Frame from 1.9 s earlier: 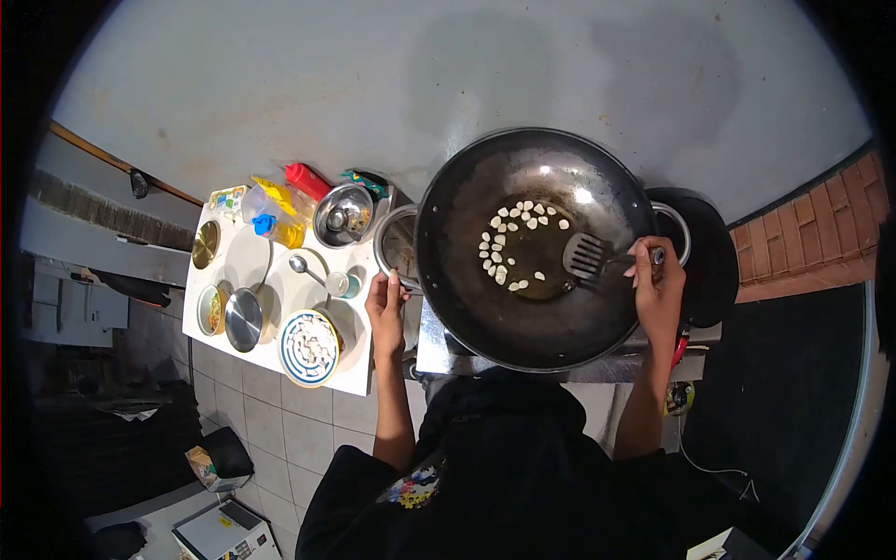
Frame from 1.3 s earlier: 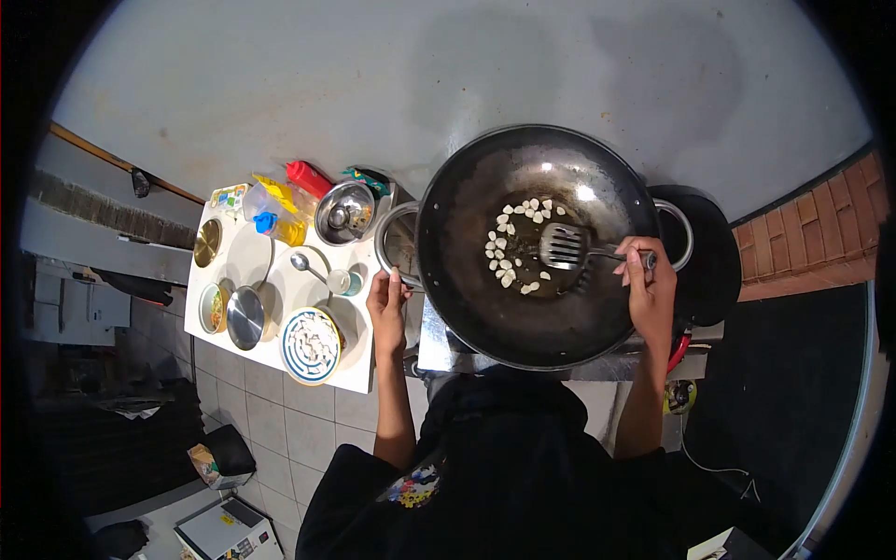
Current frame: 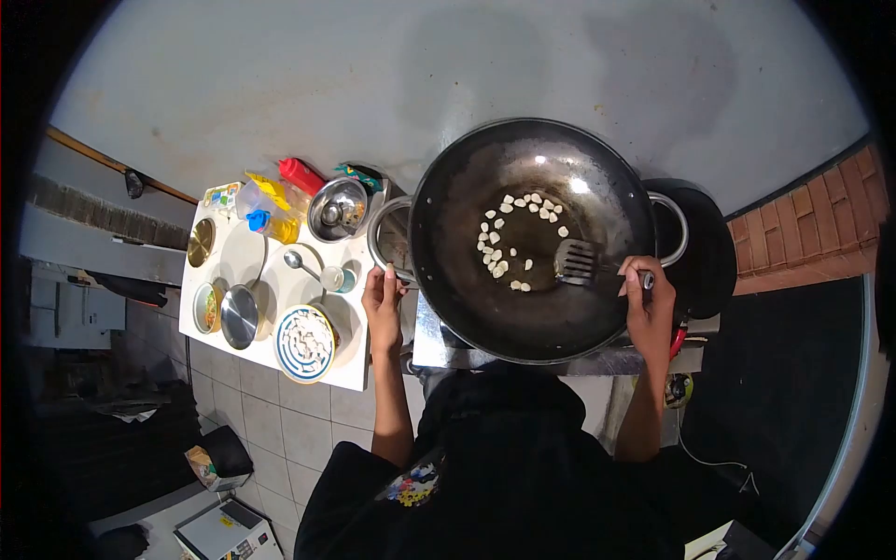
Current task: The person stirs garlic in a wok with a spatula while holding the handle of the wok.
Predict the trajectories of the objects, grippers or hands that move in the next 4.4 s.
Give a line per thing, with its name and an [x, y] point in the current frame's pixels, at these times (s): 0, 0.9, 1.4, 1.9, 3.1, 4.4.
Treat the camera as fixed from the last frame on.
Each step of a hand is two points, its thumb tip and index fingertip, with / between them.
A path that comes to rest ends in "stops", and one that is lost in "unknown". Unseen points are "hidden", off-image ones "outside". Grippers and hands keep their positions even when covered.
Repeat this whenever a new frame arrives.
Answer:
slotted metal spatula: [589, 265] [579, 273] [595, 271] [571, 276] [566, 292] [528, 265]
right hand: [632, 266]/[630, 265] [639, 265]/[635, 265] [632, 262]/[631, 262] [627, 260]/[622, 264] [608, 265]/[608, 271] [568, 259]/[571, 258]

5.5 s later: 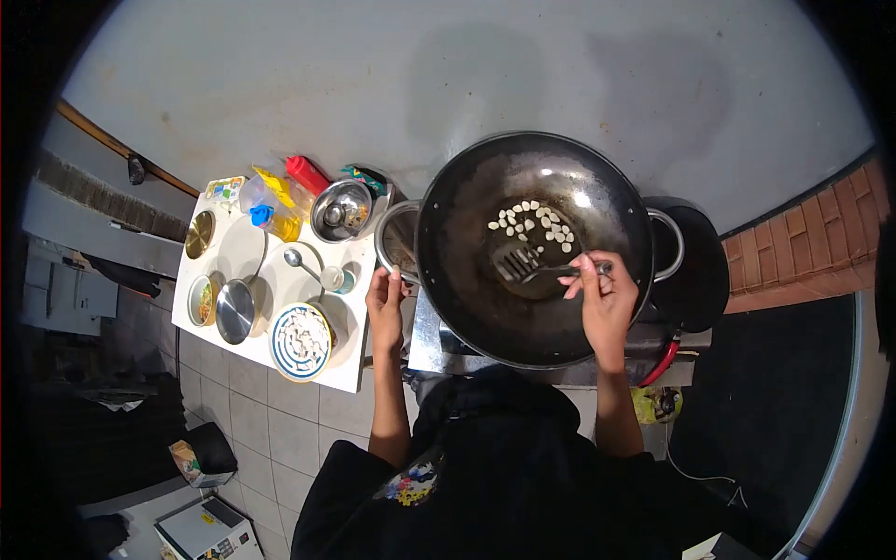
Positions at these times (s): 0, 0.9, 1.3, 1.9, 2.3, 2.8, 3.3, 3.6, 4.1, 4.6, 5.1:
slotted metal spatula: [533, 267] [520, 276] [549, 244] [540, 244] [534, 266] [554, 233] [532, 275] [511, 265] [550, 262] [520, 266] [544, 256]
right hand: [582, 258]/[581, 255] [553, 261]/[554, 260] [604, 240]/[601, 236] [591, 239]/[587, 237] [588, 254]/[584, 251] [615, 238]/[609, 235] [594, 256]/[587, 255] [566, 249]/[559, 249] [608, 254]/[603, 251] [552, 256]/[551, 252] [580, 247]/[577, 245]

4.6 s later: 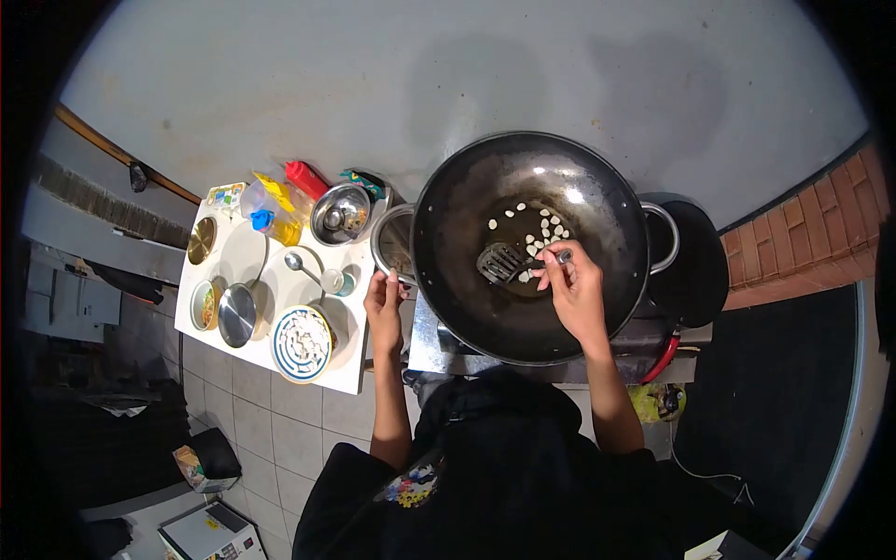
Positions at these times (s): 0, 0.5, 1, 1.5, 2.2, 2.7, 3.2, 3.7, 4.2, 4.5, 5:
slotted metal spatula: [514, 263] [538, 253] [534, 236] [533, 233] [555, 229] [527, 242] [586, 260] [602, 253] [591, 252] [562, 241] [547, 238]
right hand: [545, 253]/[544, 249] [573, 243]/[570, 241] [575, 234]/[572, 232] [567, 237]/[567, 232] [612, 230]/[606, 227] [581, 235]/[575, 235] [653, 257]/[645, 256] [646, 239]/[640, 237] [639, 227]/[633, 229] [608, 217]/[602, 219] [587, 227]/[585, 225]

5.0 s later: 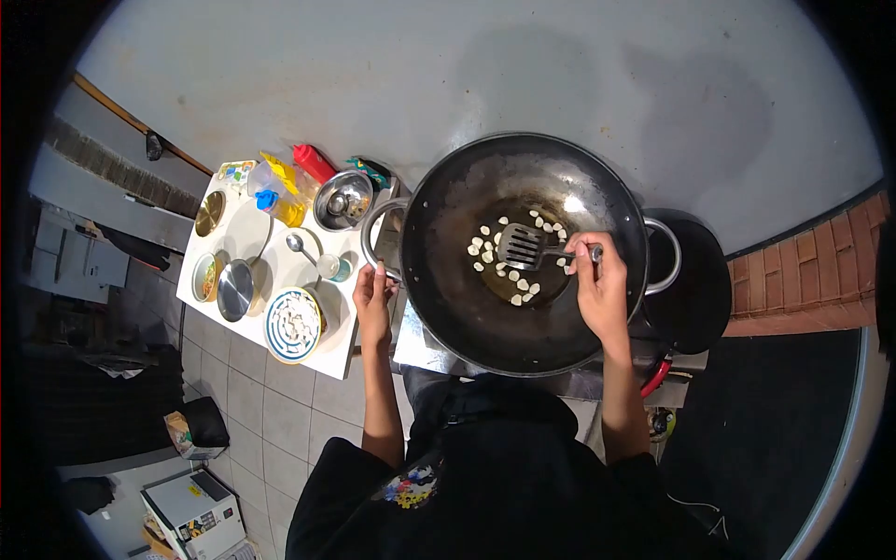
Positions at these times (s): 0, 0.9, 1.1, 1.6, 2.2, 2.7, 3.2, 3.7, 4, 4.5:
slotted metal spatula: [536, 249] [512, 253] [506, 257] [501, 256] [496, 254] [499, 259] [509, 251] [495, 249] stops
right hand: [580, 242]/[578, 239] [548, 246]/[547, 242] [535, 250]/[536, 246] [530, 246]/[531, 243] [531, 249]/[531, 248] [536, 253]/[535, 249] [551, 240]/[549, 242] [528, 235]/[529, 233] [538, 236]/[541, 234] [530, 235]/[530, 232]

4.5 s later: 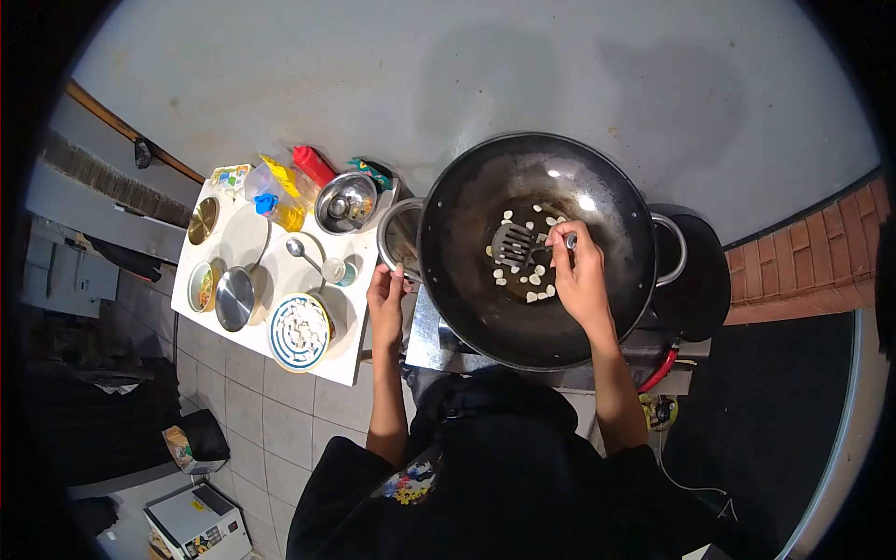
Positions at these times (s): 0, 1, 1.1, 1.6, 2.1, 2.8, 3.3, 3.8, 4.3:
slotted metal spatula: [525, 246] [555, 240] [573, 244] [595, 286] [585, 280] [575, 282] [556, 276] [602, 290] [585, 290]
right hand: [556, 235]/[555, 231] [590, 237]/[591, 234] [609, 238]/[610, 236] [627, 270]/[627, 270] [624, 270]/[624, 270] [614, 270]/[613, 272] [605, 274]/[606, 276] [643, 271]/[643, 273] [630, 274]/[628, 271]

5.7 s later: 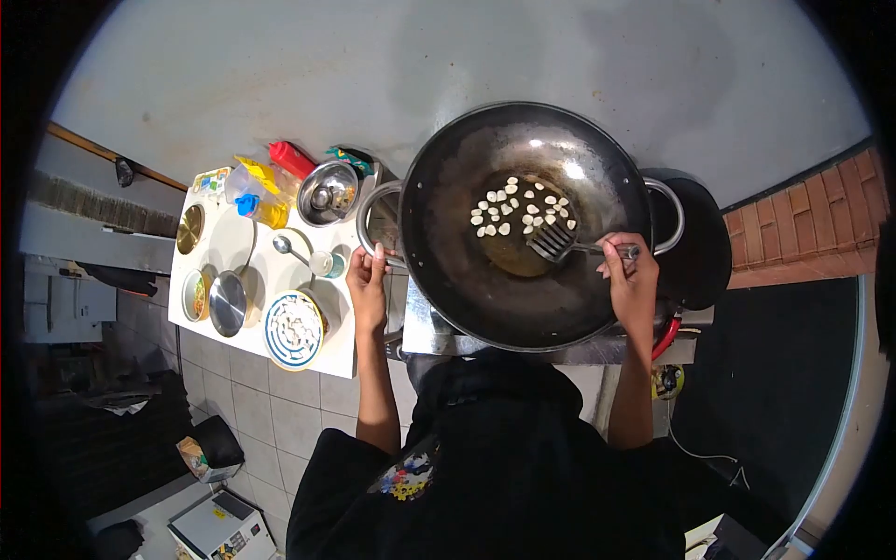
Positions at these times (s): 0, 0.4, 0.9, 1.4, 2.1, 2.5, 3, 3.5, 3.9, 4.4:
slotted metal spatula: [566, 245] [551, 230] [591, 257] [559, 218] [554, 217] [582, 230] [597, 230] [585, 222] [560, 241] [580, 251]
left hand: [378, 246]/[382, 244] [380, 246]/[381, 243] [381, 246]/[382, 243] [378, 246]/[380, 243] [379, 244]/[380, 240] [381, 245]/[382, 240] [377, 244]/[378, 241] [377, 244]/[379, 243] [378, 243]/[380, 246] [373, 234]/[369, 226]
right hand: [607, 242]/[608, 240] [590, 232]/[588, 230] [629, 243]/[629, 243] [596, 214]/[597, 213] [604, 207]/[602, 207] [625, 211]/[623, 210] [638, 211]/[633, 213] [627, 218]/[624, 219] [620, 230]/[616, 230] [630, 232]/[623, 237]

